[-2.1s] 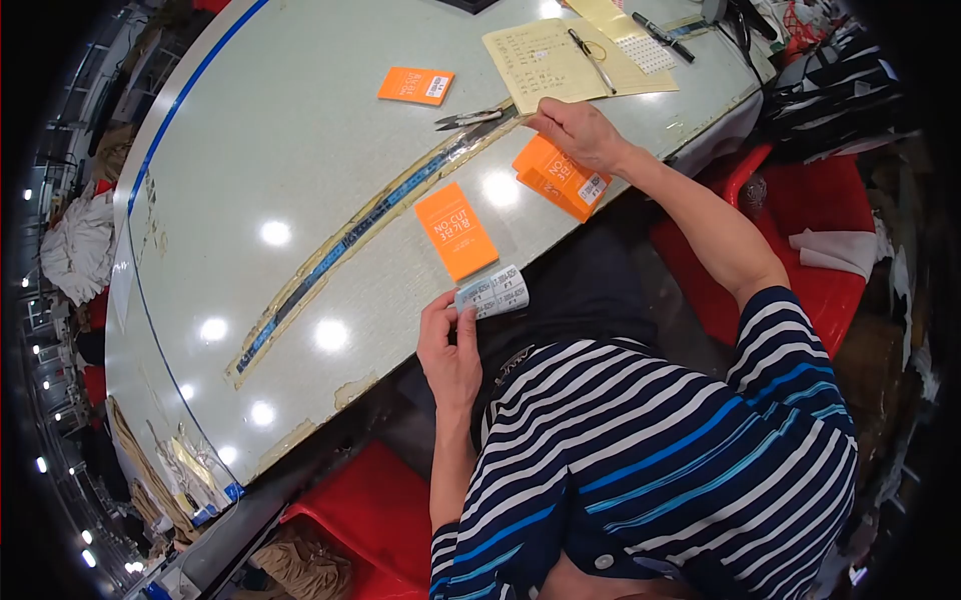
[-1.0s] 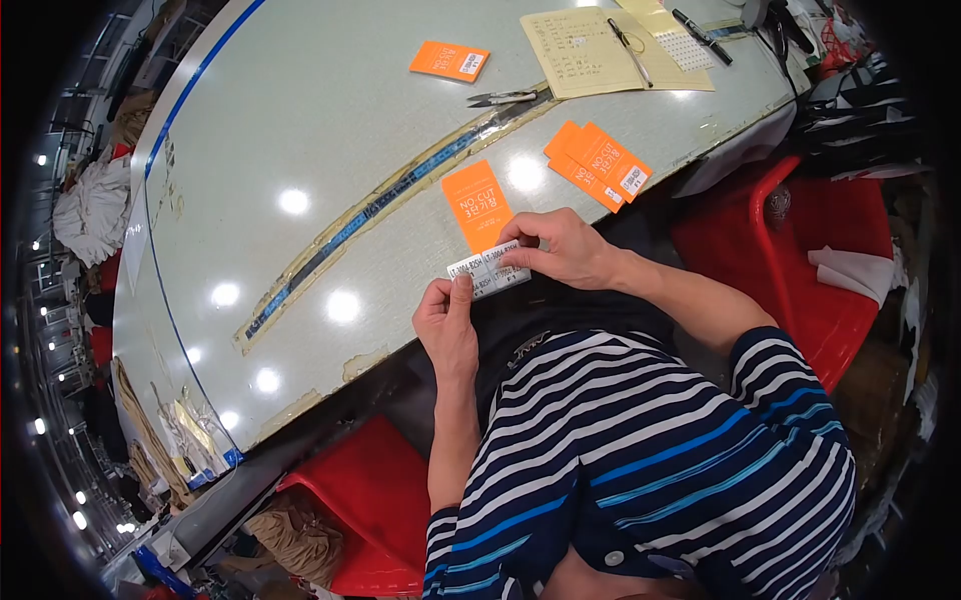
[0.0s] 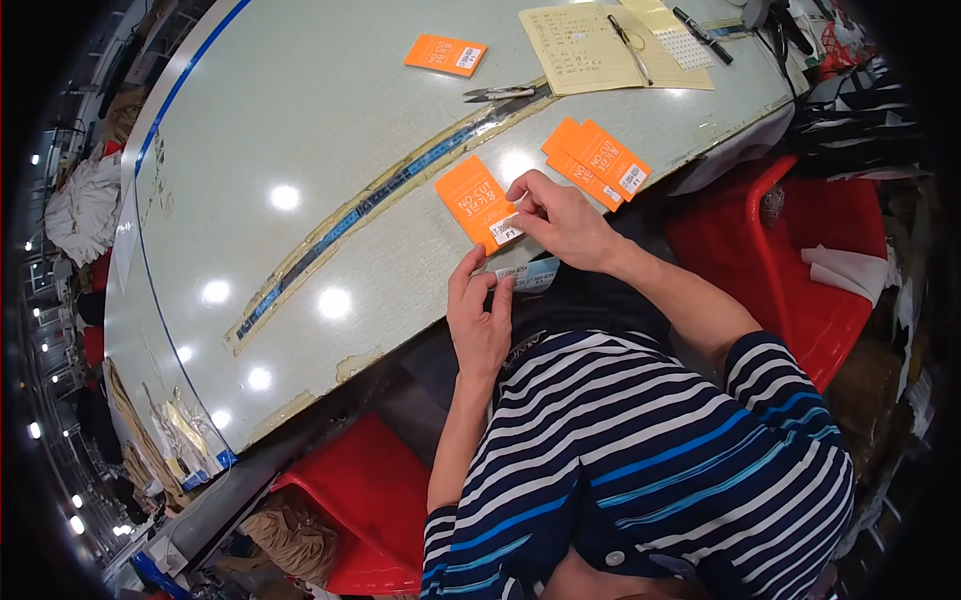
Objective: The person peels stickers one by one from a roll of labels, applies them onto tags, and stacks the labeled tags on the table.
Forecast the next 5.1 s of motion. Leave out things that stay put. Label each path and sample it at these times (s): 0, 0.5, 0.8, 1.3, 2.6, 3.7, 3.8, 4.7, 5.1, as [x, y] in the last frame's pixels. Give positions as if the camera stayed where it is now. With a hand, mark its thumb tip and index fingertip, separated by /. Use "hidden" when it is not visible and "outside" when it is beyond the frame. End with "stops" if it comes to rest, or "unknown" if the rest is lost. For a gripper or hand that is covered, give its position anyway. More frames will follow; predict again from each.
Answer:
roll of white labels: [529, 276] [530, 277] [535, 279] [535, 288] [529, 289] [479, 283] [477, 283] [469, 278] [469, 283]
orange tag: [478, 202] [478, 202] [478, 202] [478, 202] [605, 158] [601, 146] stops
small white sticker: [506, 229] [499, 231] [499, 230] [498, 230] [627, 180] stops
left hand: [510, 280]/[499, 280] [511, 281]/[499, 280] [513, 280]/[503, 279] [519, 282]/[508, 284] [506, 292]/[497, 298] [449, 295]/[451, 296] [445, 296]/[447, 297] [442, 293]/[444, 293] [441, 298]/[448, 301]
right hand: [514, 220]/[515, 201] [504, 221]/[512, 204] [503, 221]/[511, 204] [505, 218]/[519, 191] [571, 119]/[588, 113] [730, 512]/[713, 518] [770, 476]/[755, 486] outside [478, 270]/[462, 246]

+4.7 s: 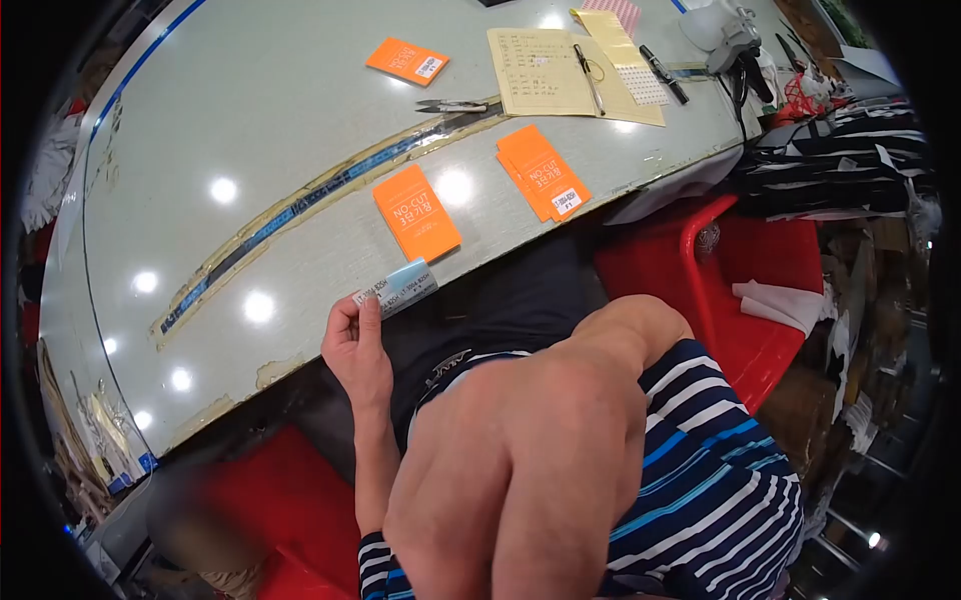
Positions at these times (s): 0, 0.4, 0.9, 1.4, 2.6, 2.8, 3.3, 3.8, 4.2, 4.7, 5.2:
roll of white labels: [398, 288] [397, 293] [398, 290] [414, 307] [449, 293] [448, 294] [449, 292] [462, 304] [456, 303] [464, 305] [451, 303]
orange tag: [416, 213] [416, 213] [416, 213] [416, 213] [416, 213] [416, 213] [416, 213] [416, 213] [416, 213] [415, 217] [531, 173]
small white sticker: hidden hidden [375, 293] [387, 288] [434, 234] [433, 239] [430, 243] [430, 243] [434, 241] [434, 241] [549, 202]
left hand: [369, 302]/[371, 302] [368, 306]/[375, 310] [382, 303]/[383, 305] [389, 298]/[395, 320] [440, 299]/[424, 306] [437, 297]/[421, 305] [438, 297]/[422, 306] [454, 299]/[437, 308] [449, 301]/[436, 314] [454, 302]/[440, 314] [435, 309]/[422, 326]
right hand: outside [409, 279]/[395, 253] [416, 290]/[412, 272] [408, 286]/[401, 273] [445, 224]/[442, 206] [441, 230]/[440, 211] [439, 234]/[439, 217] [436, 238]/[438, 218] [452, 226]/[467, 193] [415, 202]/[412, 171] [507, 119]/[518, 125]

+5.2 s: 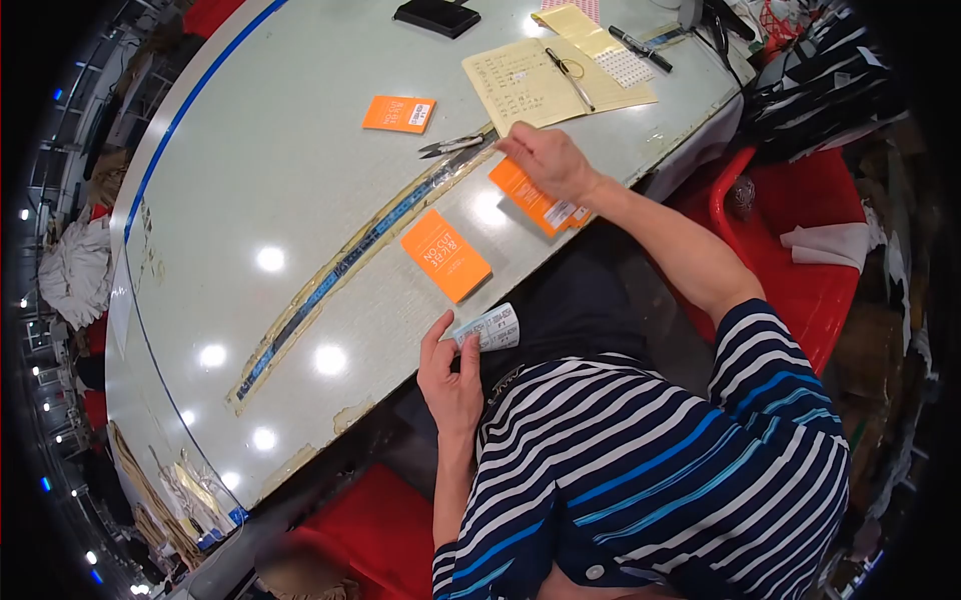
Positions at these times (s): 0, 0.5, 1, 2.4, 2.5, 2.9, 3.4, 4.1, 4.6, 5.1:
roll of white labels: [490, 328] [466, 326] [463, 326] [450, 325] [458, 322] [486, 315] [489, 316] [498, 323] [501, 325] [498, 316]
orange tag: [533, 192] [559, 180] [567, 173] [576, 177] stops
orange tag: [447, 255] [447, 255] [447, 255] [447, 255] [447, 255] [447, 255] [447, 255] [447, 255] [446, 254] [468, 250]
small white sticker: [559, 213] [582, 198] [585, 198] [593, 197] stops
small white sticker: hidden hidden hidden [451, 305] [457, 262] [460, 275] [456, 279] [458, 279] [460, 277] [495, 271]
left hand: [475, 337]/[467, 354] [443, 335]/[451, 336] [442, 338]/[448, 339] [428, 324]/[444, 324] [433, 326]/[446, 328] [475, 321]/[464, 327] [477, 323]/[466, 327] [484, 319]/[475, 331] stops
right hand: [496, 148]/[510, 150] [527, 144]/[544, 140] [539, 150]/[535, 147] [466, 295]/[456, 283] [472, 262]/[461, 255] [469, 265]/[465, 247] [464, 270]/[471, 253] [465, 268]/[475, 241] [449, 245]/[444, 214] [438, 202]/[452, 198]

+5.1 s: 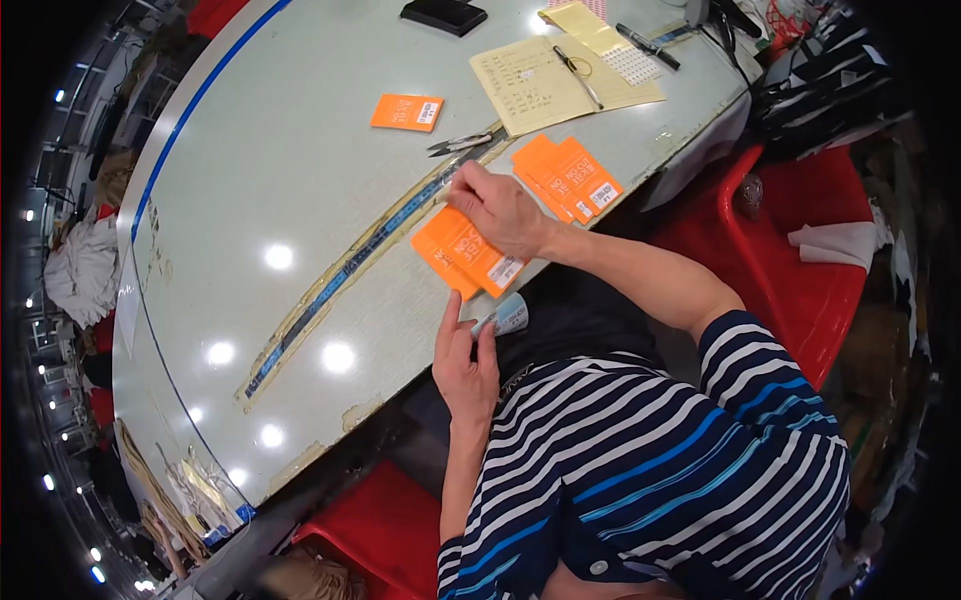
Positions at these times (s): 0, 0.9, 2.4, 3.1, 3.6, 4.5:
roll of white labels: [508, 315] [467, 315] [472, 316] [484, 330] [492, 331] hidden
orange tag: [478, 249] [553, 189] [558, 172] stops
small white sticker: [505, 270] hidden [586, 196] stops
small white sticker: hidden hidden [454, 312] [457, 312] [468, 259] [470, 277]
left hand: [492, 325]/[483, 334] [442, 327]/[449, 336] [457, 327]/[457, 329] [457, 323]/[470, 344] [471, 327]/[473, 334] unknown
right hand: [447, 201]/[461, 197] [512, 185]/[518, 167] [466, 310]/[462, 300] [464, 303]/[459, 297] [474, 253]/[467, 241] [474, 266]/[477, 252]

